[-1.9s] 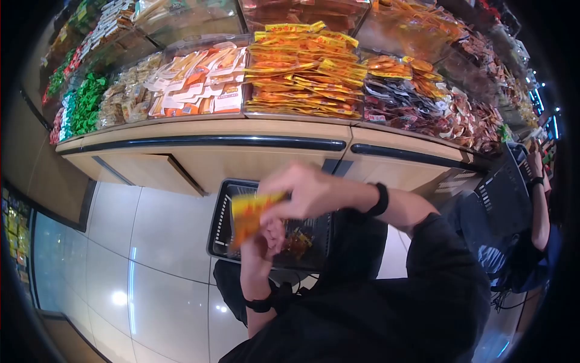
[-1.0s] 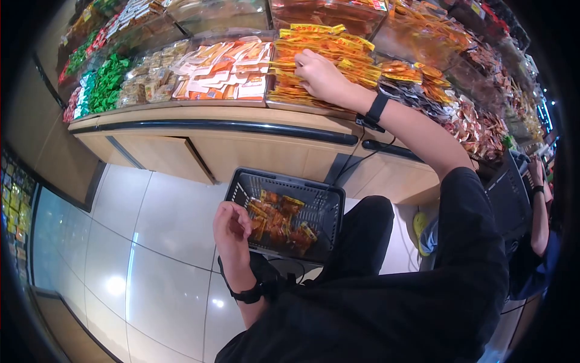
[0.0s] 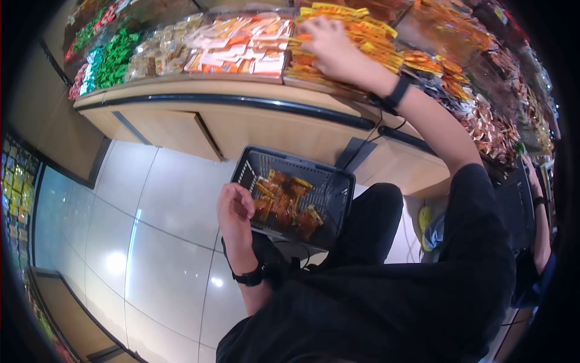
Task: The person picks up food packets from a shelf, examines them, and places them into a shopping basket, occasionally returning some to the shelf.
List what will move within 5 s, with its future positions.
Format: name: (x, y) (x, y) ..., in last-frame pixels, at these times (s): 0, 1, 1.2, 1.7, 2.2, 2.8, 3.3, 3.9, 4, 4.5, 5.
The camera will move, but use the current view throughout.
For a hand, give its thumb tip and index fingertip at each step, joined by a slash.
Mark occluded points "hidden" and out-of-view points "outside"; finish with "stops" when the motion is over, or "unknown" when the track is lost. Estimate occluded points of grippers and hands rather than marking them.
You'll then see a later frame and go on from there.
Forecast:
bunch of orange snack packets: (276, 204) (276, 204) (276, 204) (289, 194) (291, 199) (294, 200) (298, 201) (282, 155) (282, 152) (265, 157) (256, 157)
left hand: (231, 186)/(240, 190) (267, 205)/(256, 197) (263, 211)/(257, 204) (281, 199)/(279, 191) (290, 209)/(282, 195) (296, 202)/(272, 194) (299, 207)/(292, 202) (275, 169)/(263, 160) (276, 166)/(260, 156) (256, 168)/(241, 163) (247, 167)/(237, 163)
right hand: (314, 55)/(307, 50) (287, 242)/(285, 242) (285, 241)/(282, 240) (281, 240)/(278, 236) (280, 241)/(278, 235) (296, 248)/(290, 237) (292, 245)/(286, 235) (285, 140)/(286, 128) (287, 141)/(289, 132) (279, 140)/(283, 146) (282, 134)/(285, 139)

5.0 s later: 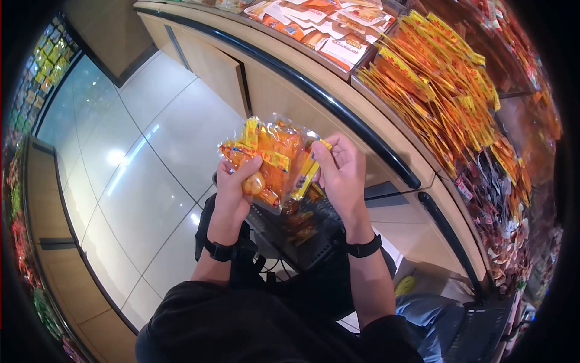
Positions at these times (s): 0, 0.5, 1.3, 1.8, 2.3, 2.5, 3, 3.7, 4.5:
bunch of orange snack packets: (260, 163) (243, 160) (235, 157) (255, 169) (271, 178) (270, 176) (266, 176) (245, 168) (237, 169)
orange snack packet with yellow header: (295, 163) (300, 133) (264, 156) (302, 178) (306, 184) (306, 185) (298, 171) (274, 181) (409, 59)
left hand: (254, 157)/(249, 144) (240, 156)/(232, 147) (240, 168)/(225, 160) (267, 172)/(254, 161) (282, 184)/(271, 170) (280, 184)/(270, 170) (265, 175)/(256, 162) (244, 172)/(237, 162) (229, 169)/(221, 158)
right hand: (312, 145)/(313, 153) (333, 141)/(334, 144) (299, 162)/(297, 160) (324, 146)/(324, 143) (323, 146)/(317, 145) (323, 145)/(315, 145) (309, 168)/(307, 154) (281, 193)/(290, 155) (420, 98)/(422, 93)

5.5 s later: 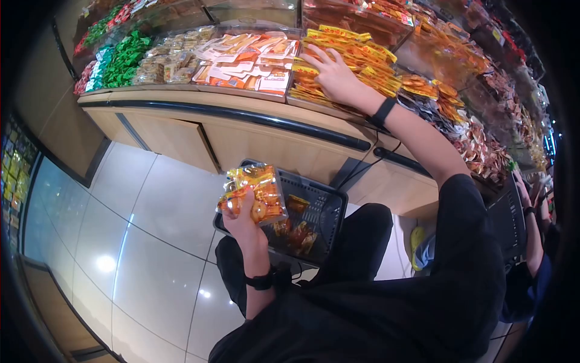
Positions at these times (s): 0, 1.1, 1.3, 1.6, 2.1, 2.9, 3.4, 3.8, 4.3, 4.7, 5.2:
bunch of orange snack packets: (254, 194) (257, 193) (257, 194) (251, 195) (232, 194) (257, 182) (279, 173) (332, 201) (355, 208) (370, 190) (330, 144)
orange snack packet with yellow header: hidden hidden hidden hidden (250, 202) (271, 184) (295, 175) (333, 188) (344, 184) (355, 188) (362, 144)
left hand: (249, 192)/(236, 190) (252, 191)/(240, 188) (253, 192)/(241, 188) (247, 194)/(236, 190) (232, 198)/(227, 189) (259, 185)/(257, 176) (280, 174)/(282, 167) (327, 191)/(341, 188) (340, 203)/(358, 202) (359, 187)/(365, 184) (339, 146)/(327, 139)
right hand: (324, 86)/(322, 85) (313, 78)/(308, 73) (313, 76)/(309, 72) (300, 95)/(301, 86) (264, 192)/(269, 185) (284, 172)/(290, 171) (314, 172)/(320, 176) (341, 186)/(337, 167) (351, 174)/(350, 178) (379, 141)/(372, 145) (373, 138)/(368, 119)

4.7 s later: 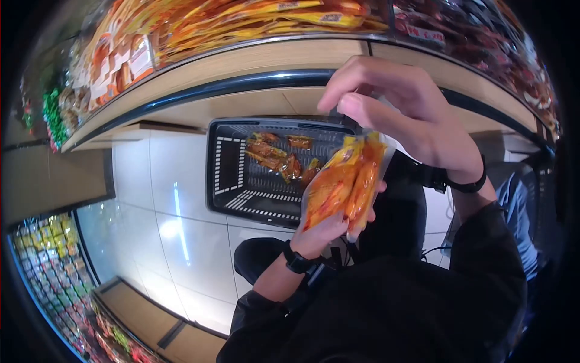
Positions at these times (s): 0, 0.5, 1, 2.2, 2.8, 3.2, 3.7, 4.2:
bunch of orange snack packets: (361, 184) (231, 146) (206, 136) (198, 110) (207, 103) (210, 106) (216, 103) (220, 104)
orange snack packet with yellow header: (331, 185) (294, 134) (251, 154) outside outside (155, 1) hidden hidden
left hand: (331, 192)/(358, 160) (246, 147)/(230, 127) (217, 143)/(205, 130) (180, 115)/(192, 99) (189, 107)/(199, 92) (187, 113)/(201, 96) (194, 107)/(207, 93) (198, 109)/(209, 95)
right hand: (350, 109)/(337, 113) (316, 121)/(278, 64) (263, 169)/(271, 120) outside outside (153, 13)/outside outside outside

